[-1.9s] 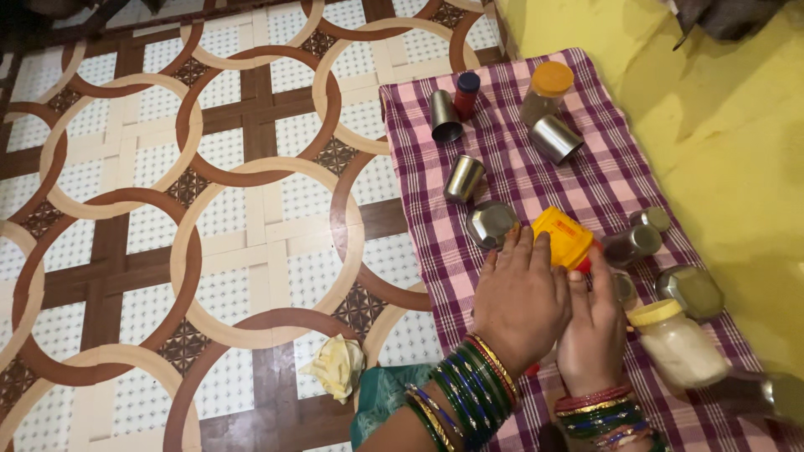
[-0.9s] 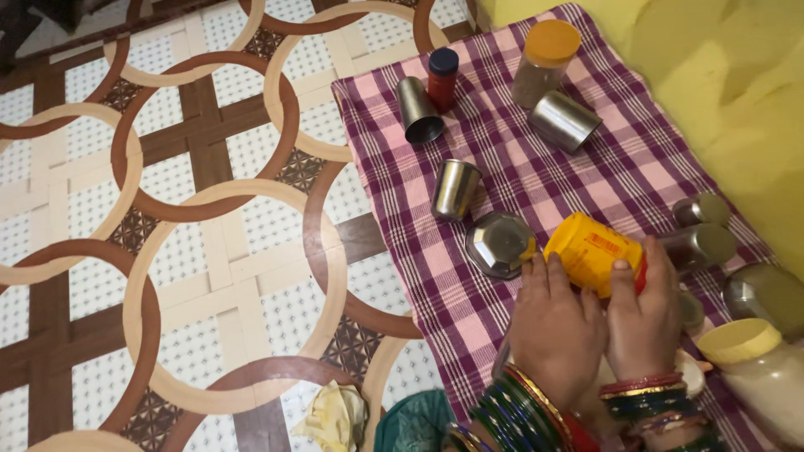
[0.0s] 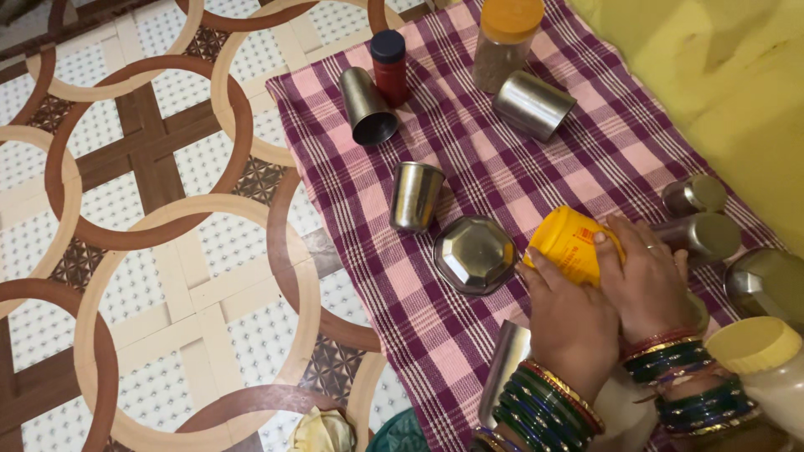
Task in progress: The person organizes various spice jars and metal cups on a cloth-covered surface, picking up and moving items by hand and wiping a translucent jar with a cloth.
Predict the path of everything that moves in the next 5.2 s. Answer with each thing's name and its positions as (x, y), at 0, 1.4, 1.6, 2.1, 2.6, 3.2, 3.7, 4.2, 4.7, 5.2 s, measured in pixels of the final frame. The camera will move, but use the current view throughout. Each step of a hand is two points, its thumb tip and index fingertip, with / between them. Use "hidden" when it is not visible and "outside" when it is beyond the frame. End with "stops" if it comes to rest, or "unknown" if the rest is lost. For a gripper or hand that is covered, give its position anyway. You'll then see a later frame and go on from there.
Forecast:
yellow jar with red lid: (575, 249) (553, 238) (562, 235) (577, 228) (565, 231) (518, 243) (426, 271) (325, 288) (220, 300) (181, 308)
left hand: (588, 285)/(527, 255) (552, 223)/(484, 204) (542, 214)/(494, 199) (595, 275)/(524, 208) (585, 291)/(515, 215) (535, 304)/(459, 223) (329, 304)/(359, 262) (210, 326)/(270, 292) (92, 340)/(163, 302) (79, 343)/(135, 323)
right hand: (603, 238)/(613, 218) (650, 236)/(612, 226) (662, 236)/(618, 222) (692, 221)/(657, 227) (685, 224)/(636, 213) (616, 252)/(571, 219) (490, 277)/(460, 245) (360, 290)/(345, 261) (239, 294)/(239, 274) (194, 294)/(194, 283)

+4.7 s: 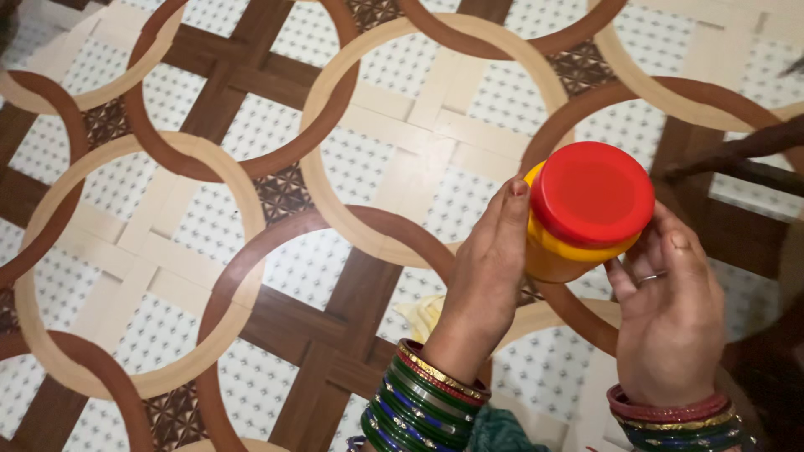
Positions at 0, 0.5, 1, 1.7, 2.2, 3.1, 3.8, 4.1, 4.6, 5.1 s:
yellow jar with red lid: (583, 210) (480, 175) (435, 176) (424, 174) (438, 178) (441, 188) (426, 192) (399, 244) stops
left hand: (515, 182)/(532, 172) (413, 156)/(432, 161) (384, 162)/(396, 169) (388, 163)/(395, 166) (402, 164)/(409, 169) (407, 174)/(416, 179) (406, 178)/(402, 187) (414, 181)/(404, 186) (466, 180)/(451, 171) (534, 211)/(520, 197)
right hand: (684, 238)/(645, 199) (538, 178)/(521, 160) (470, 169)/(464, 161) (449, 169)/(444, 164) (463, 168)/(458, 164) (461, 179)/(456, 172) (455, 188)/(461, 183) (451, 188)/(456, 181) (479, 190)/(471, 178) (571, 222)/(557, 196)

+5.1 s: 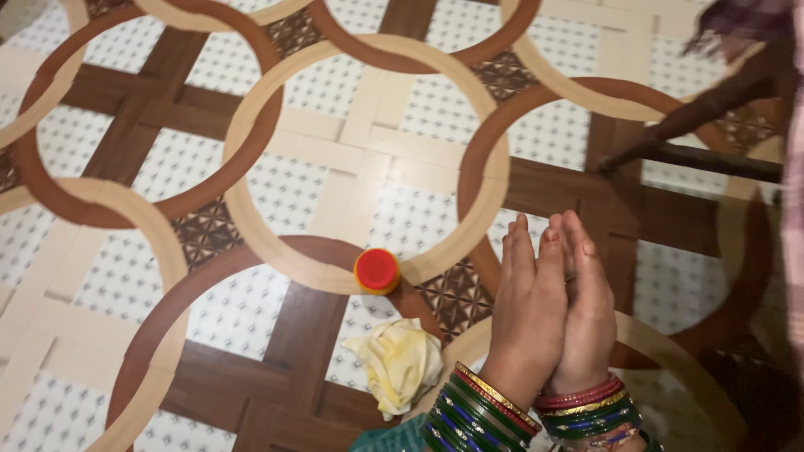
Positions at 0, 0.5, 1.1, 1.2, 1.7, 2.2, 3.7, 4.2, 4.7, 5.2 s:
left hand: (551, 238)/(520, 220) (703, 276)/(645, 242) outside outside outside outside outside outside outside outside
right hand: (594, 248)/(564, 216) (752, 297)/(702, 249) outside outside outside outside outside outside outside outside

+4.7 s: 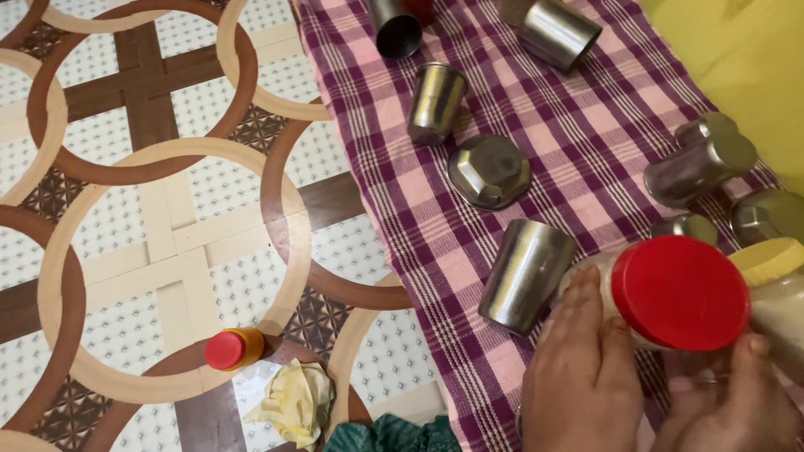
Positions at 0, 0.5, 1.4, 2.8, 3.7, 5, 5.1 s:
clear jar with red lid: (660, 295) (556, 279) (214, 282) (225, 269) (253, 274) (247, 324) (247, 324)
left hand: (611, 319)/(585, 274) (508, 294)/(494, 249) (204, 303)/(223, 270) (218, 292)/(210, 284) (251, 297)/(239, 290) (234, 278)/(225, 272) (233, 270)/(229, 261)
right hand: (766, 337)/(724, 305) (664, 321)/(636, 271) (296, 280)/(303, 251) (258, 257)/(256, 250) (277, 261)/(272, 257) (269, 267)/(273, 255) (274, 265)/(277, 251)

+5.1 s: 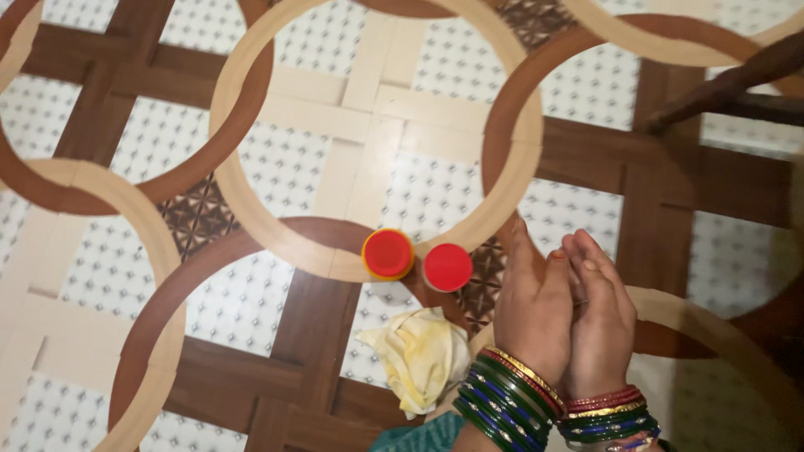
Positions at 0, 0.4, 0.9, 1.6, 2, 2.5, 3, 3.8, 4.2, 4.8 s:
left hand: (557, 254)/(517, 221) (732, 309)/(659, 249) outside outside unknown
right hand: (594, 265)/(580, 236) (773, 329)/(742, 274) outside outside unknown

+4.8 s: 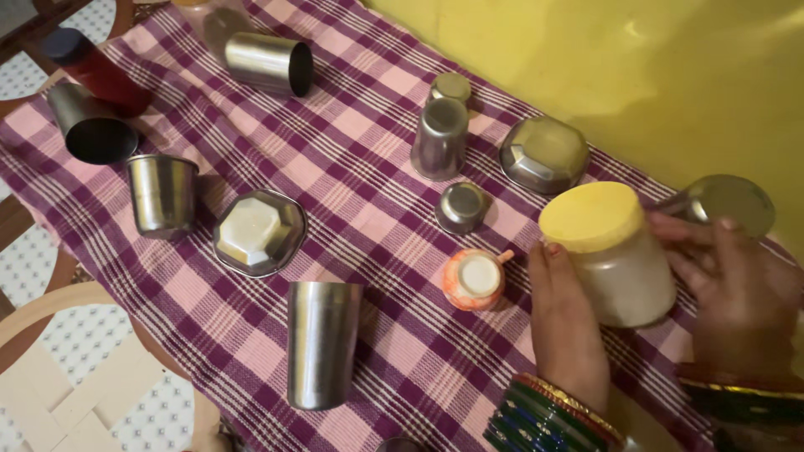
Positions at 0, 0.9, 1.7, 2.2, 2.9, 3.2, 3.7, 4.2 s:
translucent jar with pale yellow lid: (609, 254) (643, 248) (389, 353) outside outside outside outside outside
left hand: (566, 254)/(571, 248) (577, 269)/(564, 227) (279, 432)/(308, 352) outside outside outside outside outside
right hand: (731, 220)/(673, 224) (719, 274)/(686, 262) (478, 371)/(446, 355) outside/(253, 448) outside outside outside outside

